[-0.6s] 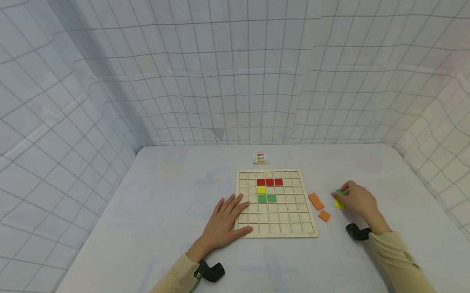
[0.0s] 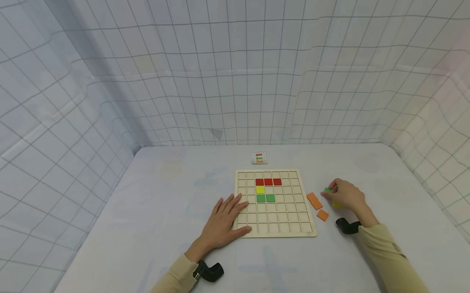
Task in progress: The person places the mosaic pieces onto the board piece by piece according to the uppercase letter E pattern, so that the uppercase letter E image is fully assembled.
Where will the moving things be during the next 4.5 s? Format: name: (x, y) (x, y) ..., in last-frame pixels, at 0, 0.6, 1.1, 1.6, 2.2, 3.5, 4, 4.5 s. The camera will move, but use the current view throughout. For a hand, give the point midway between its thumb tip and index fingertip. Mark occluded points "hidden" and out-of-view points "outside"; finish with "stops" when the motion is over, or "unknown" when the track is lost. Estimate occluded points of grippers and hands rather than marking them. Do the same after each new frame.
green square tile: (329, 190) (327, 189) (328, 188) (302, 192) (279, 198) stops
right hand: (319, 193) (317, 191) (317, 190) (293, 193) (273, 197) (276, 196) (302, 192) (321, 201)

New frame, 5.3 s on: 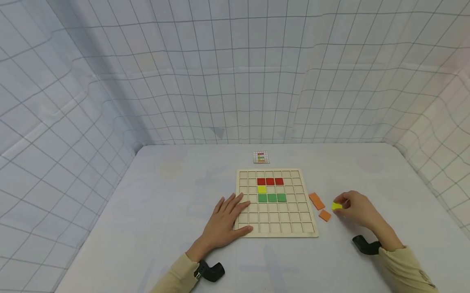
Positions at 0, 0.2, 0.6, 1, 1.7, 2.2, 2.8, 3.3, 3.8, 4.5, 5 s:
yellow square tile: (337, 206) (335, 207) (333, 208) (317, 208) (268, 210) (263, 207) stops
right hand: (327, 208) (325, 210) (324, 210) (306, 210) (261, 209) (258, 206) (259, 208) (271, 215) (307, 215) (318, 215) (316, 215)

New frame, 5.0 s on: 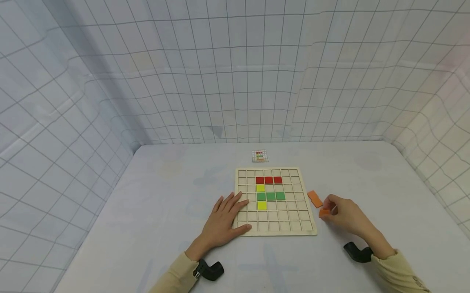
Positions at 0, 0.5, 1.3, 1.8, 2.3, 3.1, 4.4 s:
orange square tile: (325, 213) (305, 207) (262, 216) stops
right hand: (314, 213) (295, 209) (256, 215) (256, 215) (258, 218) (283, 206) (314, 204)

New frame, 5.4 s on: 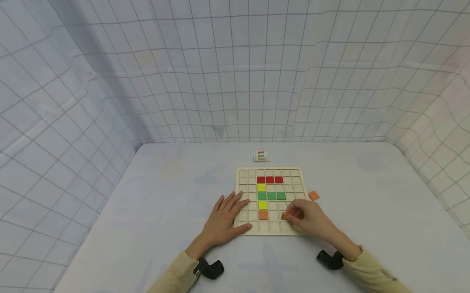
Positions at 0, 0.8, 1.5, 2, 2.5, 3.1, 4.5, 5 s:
orange square tile: (286, 216) (274, 215) stops
orange square tile: (314, 195) (314, 195) (314, 195) (314, 195) (314, 198) (320, 204) (285, 215) (284, 215)
right hand: (280, 216) (268, 215) (271, 215) (299, 197) (306, 199) (310, 205) (278, 214) (278, 215)

